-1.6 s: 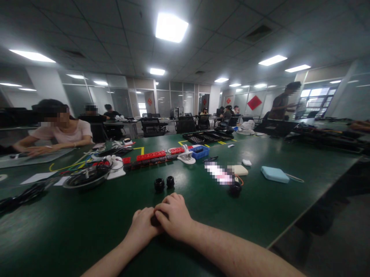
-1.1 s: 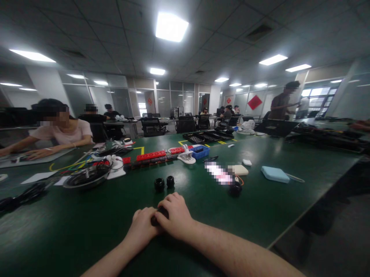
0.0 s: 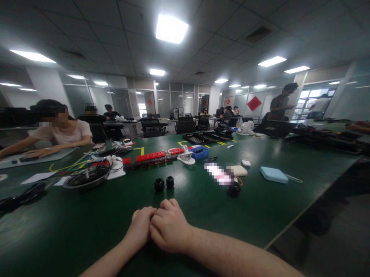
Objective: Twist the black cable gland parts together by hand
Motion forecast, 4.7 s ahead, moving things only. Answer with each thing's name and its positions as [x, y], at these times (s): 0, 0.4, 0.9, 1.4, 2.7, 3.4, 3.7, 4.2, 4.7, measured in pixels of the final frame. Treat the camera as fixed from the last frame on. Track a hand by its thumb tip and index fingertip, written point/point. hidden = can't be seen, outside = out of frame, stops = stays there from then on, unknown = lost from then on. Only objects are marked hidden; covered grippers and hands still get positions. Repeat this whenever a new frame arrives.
left hand: [155, 218]/[159, 218] [153, 215]/[157, 218] [157, 218]/[156, 219] [160, 218]/[156, 218] [164, 223]/[161, 220] [164, 222]/[161, 220] [163, 222]/[161, 220] [156, 220]/[158, 220] [156, 218]/[159, 220]
right hand: [151, 230]/[155, 228] [154, 226]/[158, 226] [159, 216]/[162, 216] [161, 211]/[163, 205] [158, 211]/[158, 207] [157, 212]/[160, 206] [159, 212]/[159, 207] [151, 224]/[154, 221] [151, 229]/[157, 228]

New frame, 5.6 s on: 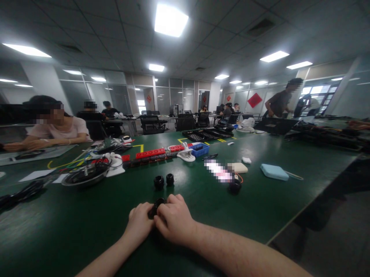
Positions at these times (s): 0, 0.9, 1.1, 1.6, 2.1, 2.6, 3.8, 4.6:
left hand: [154, 215]/[156, 214] [160, 216]/[156, 215] [160, 216]/[156, 216] [156, 218]/[157, 218] [159, 219]/[159, 221] [164, 222]/[161, 217] [165, 221]/[162, 217] [157, 214]/[159, 215]
right hand: [158, 219]/[162, 219] [159, 209]/[162, 198] [157, 212]/[161, 195] [153, 216]/[161, 193] [152, 219]/[158, 204] [158, 213]/[158, 207] [154, 212]/[159, 208] [148, 228]/[155, 222]

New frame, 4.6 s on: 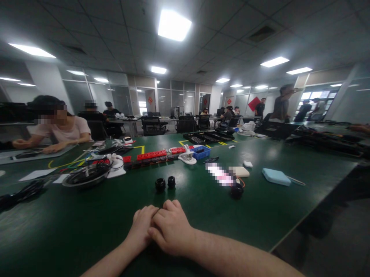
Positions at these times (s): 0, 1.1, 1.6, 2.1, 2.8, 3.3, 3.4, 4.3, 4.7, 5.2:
black cable gland: [156, 215] [159, 210] [159, 210] [160, 211] [163, 213] [163, 214] [163, 215] [160, 218] [160, 218] [158, 213]
left hand: [158, 217]/[160, 219] [162, 218]/[159, 216] [164, 218]/[159, 217] [161, 218]/[159, 216] [165, 223]/[161, 221] [165, 223]/[162, 222] [165, 224]/[162, 222] [166, 226]/[164, 219] [164, 225]/[164, 219] [158, 222]/[162, 221]
right hand: [150, 232]/[157, 226] [162, 213]/[169, 217] [164, 209]/[170, 210] [159, 215]/[168, 211] [159, 214]/[167, 209] [162, 216]/[163, 207] [163, 216]/[162, 207] [160, 215]/[160, 212] [160, 215]/[160, 214] [155, 232]/[155, 227]

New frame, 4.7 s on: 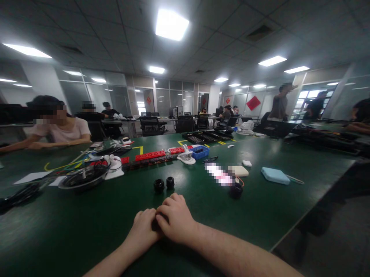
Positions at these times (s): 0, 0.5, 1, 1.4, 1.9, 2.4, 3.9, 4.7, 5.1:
black cable gland: [158, 220] [156, 215] [156, 213] [157, 212] [158, 212] [159, 213] [161, 217] [160, 218] [157, 221]
left hand: [162, 227]/[162, 221] [156, 224]/[160, 222] [153, 221]/[157, 220] [158, 220]/[157, 219] [163, 220]/[158, 218] [161, 221]/[158, 220] [165, 227]/[162, 223] [163, 228]/[162, 222] [159, 225]/[160, 225]
right hand: [158, 217]/[158, 216] [153, 235]/[153, 229] [154, 232]/[158, 232] [161, 219]/[165, 222] [161, 211]/[169, 214] [158, 216]/[169, 212] [157, 220]/[158, 211] [157, 222]/[157, 211] [151, 232]/[155, 222]

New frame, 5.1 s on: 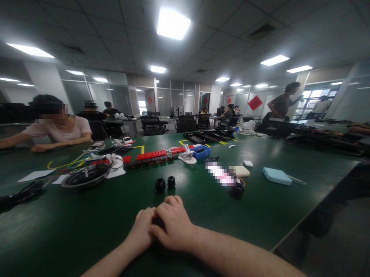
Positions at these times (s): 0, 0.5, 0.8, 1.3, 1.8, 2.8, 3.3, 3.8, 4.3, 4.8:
black cable gland: [158, 220] [156, 219] [158, 211] [158, 211] [159, 211] [162, 213] [163, 214] [164, 214] [163, 214] [161, 217]
left hand: [160, 224]/[161, 224] [159, 220]/[162, 218] [156, 219]/[159, 217] [158, 218]/[158, 217] [163, 218]/[159, 217] [164, 222]/[161, 220] stops
right hand: [152, 230]/[157, 220] [152, 237]/[156, 228] [155, 232]/[160, 228] [162, 218]/[166, 218] [163, 210]/[165, 205] [158, 215]/[161, 205] [160, 216]/[161, 210] [161, 216]/[161, 209] [161, 216]/[161, 203] [154, 224]/[158, 216]

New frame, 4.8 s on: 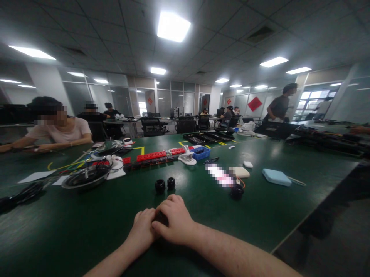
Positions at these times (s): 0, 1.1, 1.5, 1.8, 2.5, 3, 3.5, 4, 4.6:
black cable gland: [161, 219] [157, 212] [157, 212] [157, 213] [159, 213] [160, 216] [161, 218] [161, 218] [164, 218]
left hand: [160, 224]/[161, 221] [155, 220]/[158, 219] [155, 220]/[157, 217] [157, 220]/[157, 217] [163, 222]/[158, 221] [165, 225]/[159, 223] [165, 228]/[162, 224] [164, 228]/[161, 224] [168, 228]/[164, 218]
right hand: [154, 226]/[157, 217] [154, 233]/[160, 230] [160, 225]/[164, 226] [161, 223]/[165, 223] [163, 211]/[167, 209] [162, 211]/[164, 207] [159, 214]/[163, 211] [157, 221]/[161, 215] [161, 226]/[162, 211]

